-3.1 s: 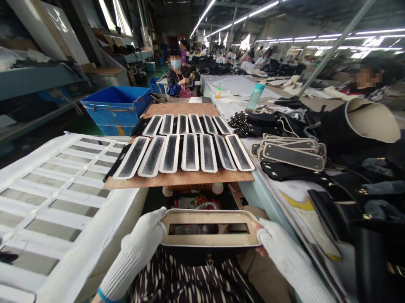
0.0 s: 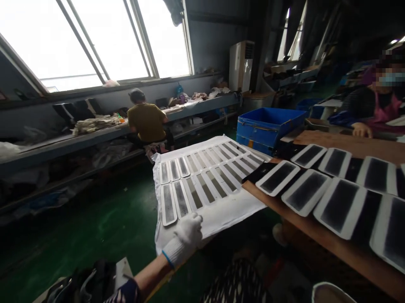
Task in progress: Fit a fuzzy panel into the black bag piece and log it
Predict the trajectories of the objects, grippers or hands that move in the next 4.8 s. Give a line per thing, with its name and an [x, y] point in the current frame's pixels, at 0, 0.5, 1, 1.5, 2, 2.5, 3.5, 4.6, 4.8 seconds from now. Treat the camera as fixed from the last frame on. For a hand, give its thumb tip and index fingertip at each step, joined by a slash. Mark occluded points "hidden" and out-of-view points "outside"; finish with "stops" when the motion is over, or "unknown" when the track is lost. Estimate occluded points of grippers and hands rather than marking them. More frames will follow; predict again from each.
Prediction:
fuzzy gray panel with white border and black flap: [181, 199] [181, 199] [181, 199] [181, 197] [180, 195] [179, 195] [173, 186] [272, 257] [280, 277]
left hand: [201, 229]/[203, 229] [187, 219]/[185, 215] [189, 221]/[186, 217] [188, 224]/[186, 219] [182, 210]/[183, 205] [182, 214]/[187, 213] [176, 189]/[179, 186] outside outside

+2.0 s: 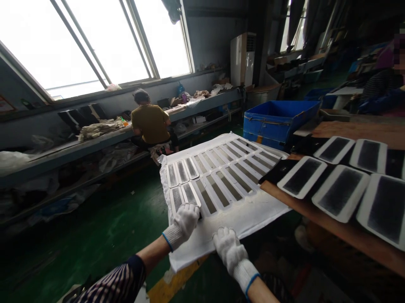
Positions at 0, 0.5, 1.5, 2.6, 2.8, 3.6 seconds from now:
fuzzy gray panel with white border and black flap: [190, 199] [190, 200] [183, 190] [326, 286] outside hidden
left hand: [194, 216]/[195, 211] [195, 221]/[200, 219] [186, 194]/[189, 190] outside outside outside

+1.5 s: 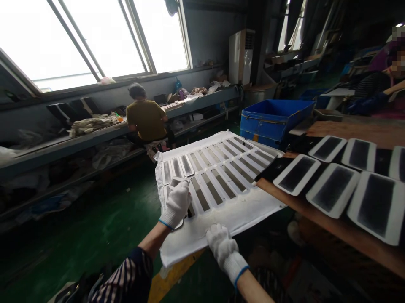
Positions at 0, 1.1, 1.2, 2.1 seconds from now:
fuzzy gray panel with white border and black flap: [180, 188] [329, 287] outside hidden
left hand: [183, 192]/[186, 188] outside outside outside

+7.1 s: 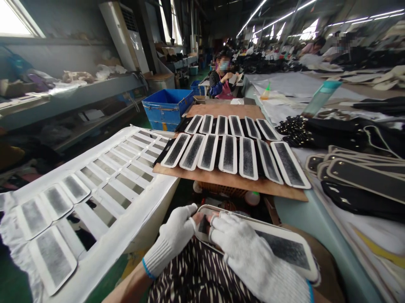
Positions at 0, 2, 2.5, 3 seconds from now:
left hand: [204, 213]/[199, 211] [208, 222]/[205, 223] [208, 221]/[200, 222] [211, 220]/[199, 221]

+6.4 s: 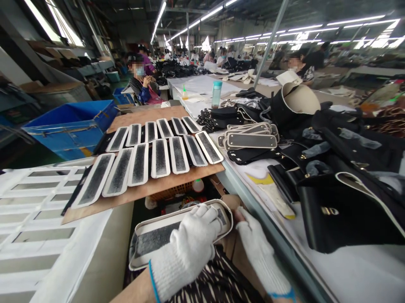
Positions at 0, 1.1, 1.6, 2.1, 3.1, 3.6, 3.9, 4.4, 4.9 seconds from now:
black bag piece with cream rim: [180, 240] [178, 241] [178, 241] [179, 241] [173, 244] [177, 240] [183, 240] stops
left hand: [209, 234]/[221, 231] [208, 230]/[222, 226] [214, 226]/[224, 223] unknown
right hand: [236, 210]/[231, 209] [229, 211]/[223, 205] [226, 209]/[225, 202] [226, 209]/[228, 216] [225, 221]/[232, 225] [220, 218]/[226, 222] [217, 217]/[228, 224] [222, 214]/[233, 226] [224, 224]/[233, 225]

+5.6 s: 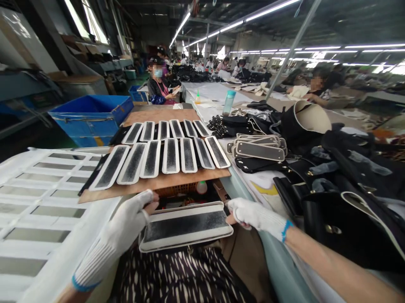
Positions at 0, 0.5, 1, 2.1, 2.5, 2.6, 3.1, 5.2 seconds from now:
black bag piece with cream rim: [186, 234] [192, 235] [183, 236] [188, 235] [190, 237] [191, 236] [194, 234] [190, 239]
fuzzy gray panel with white border and black flap: [186, 226] [191, 225] [181, 226] [188, 225] [188, 226] [189, 226] [195, 224] [190, 227]
left hand: [162, 199]/[162, 195] [144, 219]/[148, 211] [148, 224]/[158, 222] unknown
right hand: [228, 223]/[233, 220] [225, 215]/[230, 218] [181, 209]/[172, 212] [174, 215]/[172, 217] [192, 209]/[191, 216] [199, 209]/[198, 216] [214, 208]/[216, 217] [176, 215]/[180, 219]

